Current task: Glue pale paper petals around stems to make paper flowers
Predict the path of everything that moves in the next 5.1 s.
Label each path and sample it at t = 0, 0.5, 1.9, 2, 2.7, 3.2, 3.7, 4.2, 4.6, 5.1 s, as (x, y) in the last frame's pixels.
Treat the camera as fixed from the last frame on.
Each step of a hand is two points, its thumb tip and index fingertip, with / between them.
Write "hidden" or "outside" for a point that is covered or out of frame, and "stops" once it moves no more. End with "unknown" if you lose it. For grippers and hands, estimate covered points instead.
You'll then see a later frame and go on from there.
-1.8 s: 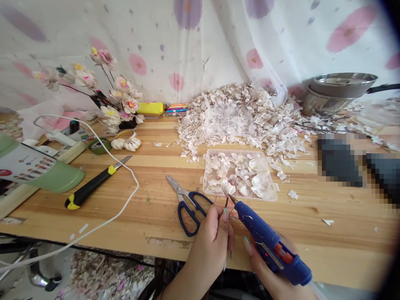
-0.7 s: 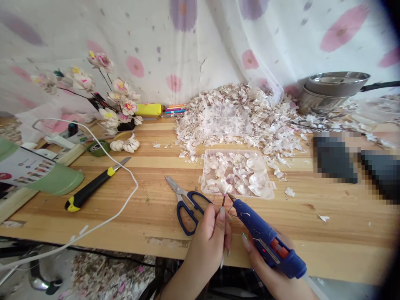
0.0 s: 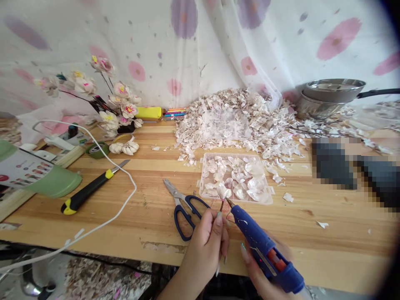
blue hot glue gun: (259, 243) (275, 235) (135, 173) stops
paper flower on a brown stem: (223, 198) (200, 207) (176, 188) (193, 186) (217, 177) (208, 176) stops
pale paper petal: hidden hidden hidden hidden (242, 194) (228, 220) stops
left hand: (223, 212)/(223, 230) (189, 226)/(201, 237) (175, 203)/(180, 211) (191, 200)/(196, 212) (229, 192)/(222, 199) (215, 189)/(215, 200) stops
right hand: (248, 248)/(248, 255) (246, 247)/(248, 235) (232, 172)/(228, 178) (248, 179)/(241, 185) (241, 188)/(242, 189) (248, 176)/(244, 178) (244, 178)/(242, 181) (243, 176)/(243, 180) (248, 175)/(243, 177) (249, 180)/(239, 179)

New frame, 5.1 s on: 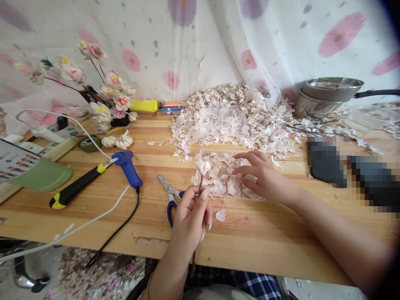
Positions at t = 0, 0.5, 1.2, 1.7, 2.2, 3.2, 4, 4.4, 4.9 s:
paper flower on a brown stem: (202, 173) (203, 174) (202, 174) (211, 177) (215, 179) (219, 181) (221, 182) (224, 184) (224, 185)
pale paper petal: hidden hidden hidden (222, 197) (222, 200) (224, 206) (241, 172) (230, 178) (228, 178)
left hand: (210, 188)/(209, 197) (210, 188)/(209, 197) (211, 188)/(209, 195) (218, 193)/(214, 199) (219, 194)/(217, 206) (222, 196)/(221, 207) (225, 197)/(224, 210) (228, 199)/(227, 211) (227, 200)/(227, 213)
right hand: (243, 177)/(234, 176) (241, 179)/(234, 181) (243, 178)/(238, 180) (235, 196)/(230, 197) (236, 201)/(227, 194) (235, 206)/(230, 207) (240, 171)/(241, 173) (234, 174)/(234, 178) (234, 175)/(233, 176)

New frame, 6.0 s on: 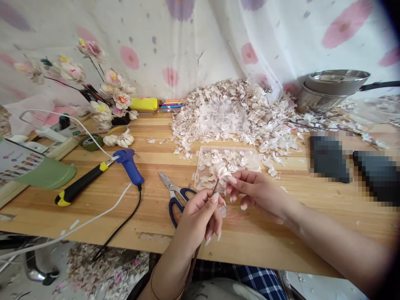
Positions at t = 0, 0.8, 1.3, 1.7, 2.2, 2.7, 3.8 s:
paper flower on a brown stem: (219, 178) (224, 183) stops
left hand: (220, 192)/(222, 205) (225, 196)/(226, 209) (225, 197)/(227, 211) (226, 197)/(226, 211) (224, 198)/(226, 212) (226, 198)/(225, 213) (216, 197)/(221, 212)
right hand: (226, 179)/(227, 188) (236, 177)/(238, 186) (236, 177)/(239, 185) (236, 178)/(238, 185) (236, 178)/(237, 183) (235, 178)/(236, 176) (234, 192)/(224, 180)

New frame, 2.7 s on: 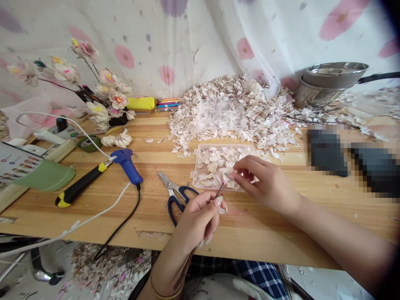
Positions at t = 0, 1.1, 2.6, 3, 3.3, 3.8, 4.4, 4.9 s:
paper flower on a brown stem: (224, 181) (221, 180) (238, 225) (247, 226) (231, 176) (235, 181) (232, 183) (231, 184)
left hand: (223, 195)/(223, 209) (214, 194)/(218, 209) (229, 242)/(238, 243) (241, 226)/(241, 230) (226, 202)/(236, 213) (233, 200)/(241, 212) (233, 198)/(237, 211) (230, 198)/(237, 210)
right hand: (232, 175)/(234, 173) (232, 188)/(221, 177) (252, 172)/(245, 183) (247, 182)/(241, 188) (258, 159)/(254, 166) (241, 167)/(249, 174) (241, 179)/(245, 185) (241, 182)/(246, 186)

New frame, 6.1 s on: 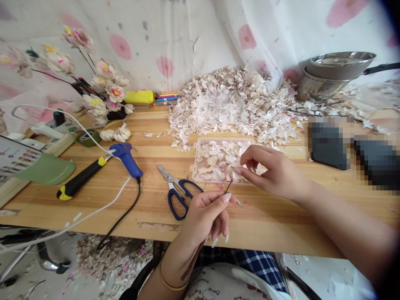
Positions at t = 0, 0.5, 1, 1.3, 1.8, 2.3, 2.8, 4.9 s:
paper flower on a brown stem: (233, 178) (227, 174) (236, 180) (237, 183) (237, 183) (245, 190) (239, 185) (293, 271)
left hand: (229, 192)/(238, 206) (221, 196)/(234, 207) (233, 205)/(245, 215) (235, 209)/(250, 219) (233, 207)/(246, 219) (237, 220)/(253, 234) (235, 214)/(248, 217) unknown
right hand: (237, 170)/(242, 169) (242, 191)/(230, 192) (236, 188)/(225, 191) (238, 189)/(224, 197) (243, 194)/(226, 196) (250, 202)/(233, 205) (239, 199)/(227, 201) outside/(272, 271)

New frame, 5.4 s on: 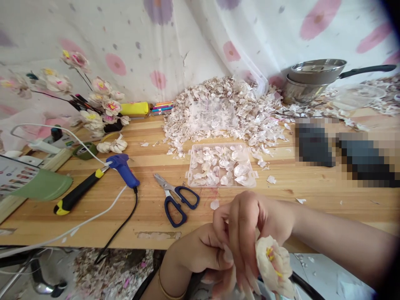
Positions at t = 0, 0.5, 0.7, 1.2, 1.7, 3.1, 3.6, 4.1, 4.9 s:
paper flower on a brown stem: (272, 265) (250, 241) (253, 242) (230, 204) (229, 213) (215, 200) (216, 200) (216, 199) (212, 201)
right hand: (264, 269)/(255, 274) (253, 265)/(227, 249) (248, 251)/(231, 248) (229, 222)/(216, 222) (231, 224)/(210, 221) unknown

